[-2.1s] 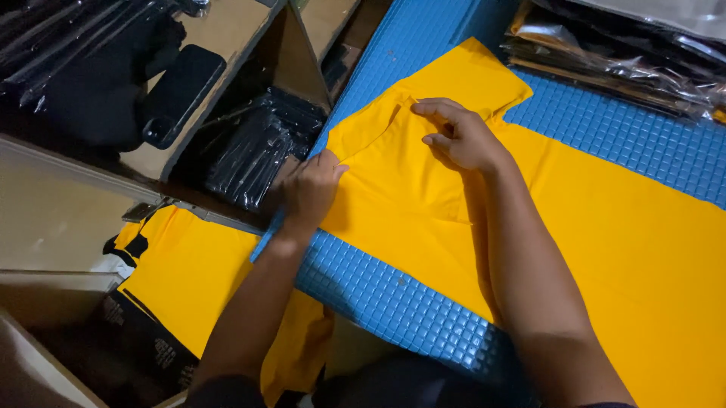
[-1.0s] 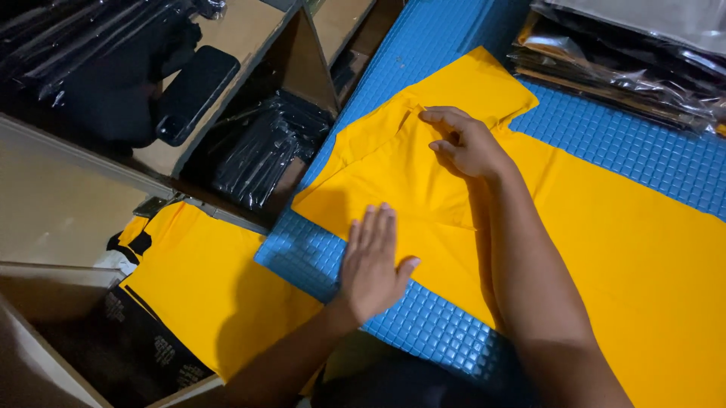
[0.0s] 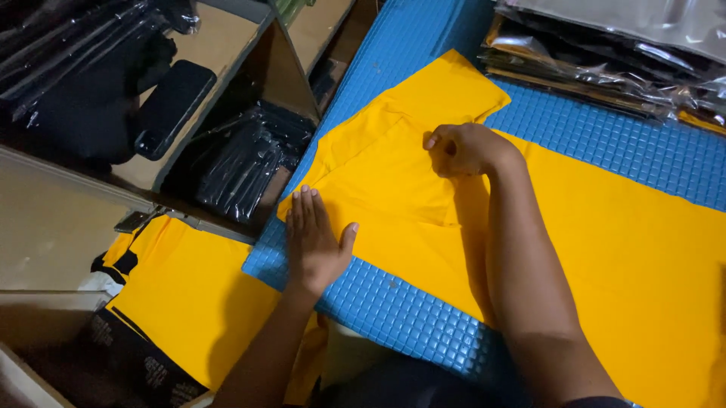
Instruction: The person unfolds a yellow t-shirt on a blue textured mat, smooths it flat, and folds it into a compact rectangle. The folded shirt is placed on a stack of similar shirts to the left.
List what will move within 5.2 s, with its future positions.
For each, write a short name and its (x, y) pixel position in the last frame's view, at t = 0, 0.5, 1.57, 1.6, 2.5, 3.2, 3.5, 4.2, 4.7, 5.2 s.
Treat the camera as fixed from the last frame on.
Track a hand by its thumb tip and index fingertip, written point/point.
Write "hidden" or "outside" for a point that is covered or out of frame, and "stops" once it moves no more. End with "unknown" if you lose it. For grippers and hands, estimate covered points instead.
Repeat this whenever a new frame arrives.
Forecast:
yellow t-shirt: (542, 238) (534, 235) (511, 236) (510, 237) (498, 235) (502, 238) (499, 232) stops
left hand: (352, 222)/(317, 192) (392, 215)/(365, 180) (349, 218)/(306, 182) (345, 219)/(302, 184) (335, 231)/(305, 205) (445, 302)/(444, 255) (448, 304)/(438, 256) (376, 247)/(367, 208) (350, 231)/(340, 205) (375, 236)/(365, 203)
right hand: (441, 175)/(431, 146) (454, 171)/(452, 132) (392, 150)/(391, 117) (394, 147)/(394, 115) (391, 152)/(399, 131) (387, 156)/(385, 129) (373, 165)/(368, 131) (393, 169)/(400, 137) (392, 164)/(407, 120) (396, 154)/(409, 120)

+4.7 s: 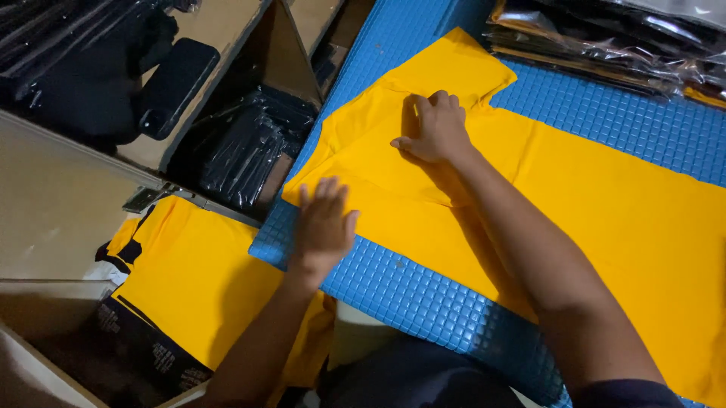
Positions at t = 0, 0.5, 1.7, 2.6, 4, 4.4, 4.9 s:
yellow t-shirt: (505, 211) (503, 208) (512, 202) (511, 202) stops
left hand: (358, 210)/(347, 185) (383, 215)/(372, 182) (305, 184)/(299, 182) (301, 188)/(291, 188) (382, 216)/(371, 187) (387, 219)/(371, 188) (420, 231)/(414, 189)
right hand: (398, 144)/(413, 99) (402, 134)/(414, 99) (430, 249)/(441, 252) (438, 273)/(445, 258) (384, 235)/(385, 192) (423, 240)/(469, 176) (414, 256)/(440, 185)

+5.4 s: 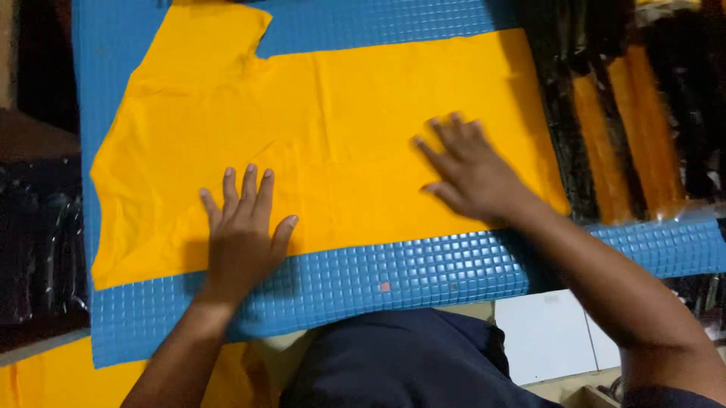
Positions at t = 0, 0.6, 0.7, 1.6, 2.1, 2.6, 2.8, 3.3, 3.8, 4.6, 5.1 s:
yellow t-shirt: (318, 153) (325, 149) (326, 149) (317, 165) (317, 165) (316, 166) (312, 163) (327, 170) (334, 194) (330, 197) (324, 198)
left hand: (293, 216)/(271, 174) (341, 204)/(322, 156) (341, 214)/(322, 163) (307, 222)/(288, 175) (355, 255)/(317, 202) (351, 248)/(322, 203) (354, 247)/(321, 202) (293, 231)/(262, 186) (285, 246)/(254, 206) (191, 217)/(116, 198) (185, 217)/(117, 197)
right hand: (425, 190)/(418, 142) (515, 139)/(520, 130) (516, 154)/(519, 122) (523, 157)/(530, 150) (323, 290)/(316, 221) (471, 226)/(473, 172) (500, 210)/(519, 158) (454, 228)/(461, 166) (475, 239)/(472, 176) (150, 195)/(126, 148) (169, 102)/(142, 83)

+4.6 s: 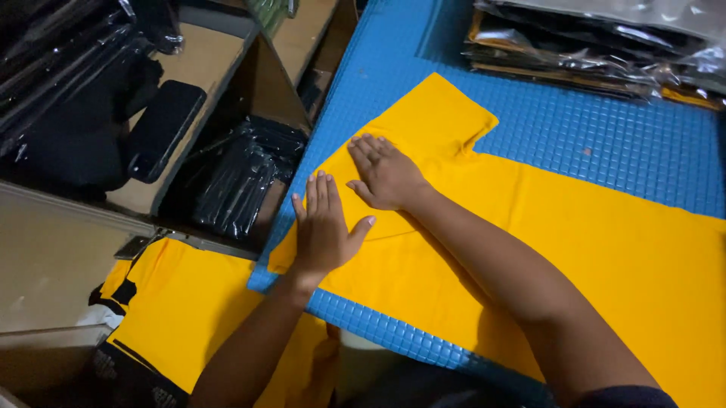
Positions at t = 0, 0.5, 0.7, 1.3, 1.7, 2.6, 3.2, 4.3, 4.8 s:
left hand: (371, 217)/(332, 178) (369, 215)/(332, 177) (370, 214)/(333, 176) (372, 216)/(334, 178) (370, 209)/(348, 170) (368, 195)/(334, 162) (370, 196)/(336, 163) (453, 197)/(434, 153) (426, 199)/(409, 159)
right hand: (348, 186)/(350, 146) (402, 129)/(388, 107) (433, 102)/(429, 73) (434, 106)/(427, 78) (370, 158)/(359, 128) (414, 123)/(413, 94) (445, 111)/(445, 80) (613, 229)/(627, 187) (707, 230)/outside

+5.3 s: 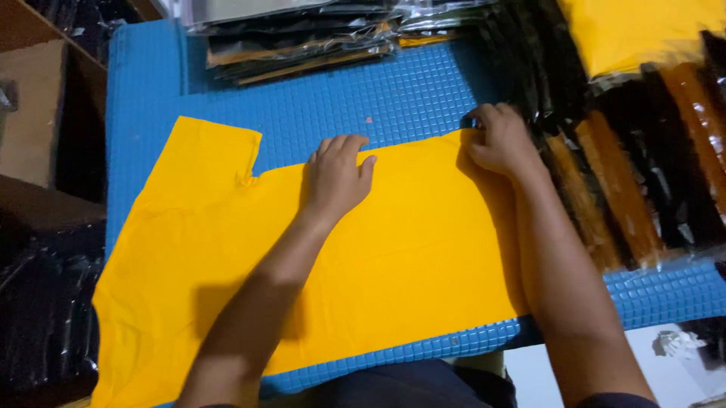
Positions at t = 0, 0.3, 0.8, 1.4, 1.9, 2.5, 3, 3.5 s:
left hand: (374, 162)/(369, 143) (389, 158)/(382, 143) (409, 163)/(411, 156) (405, 172)/(397, 141) (364, 185)/(353, 149) (353, 226)/(334, 182) (300, 200)/(295, 184) (179, 227)/(158, 191)
right hand: (474, 144)/(470, 121) (468, 145)/(474, 124) (489, 127)/(493, 119) (461, 136)/(460, 117) (441, 184)/(455, 138) (392, 211)/(395, 158) (422, 202)/(427, 158) (423, 173)/(429, 124)

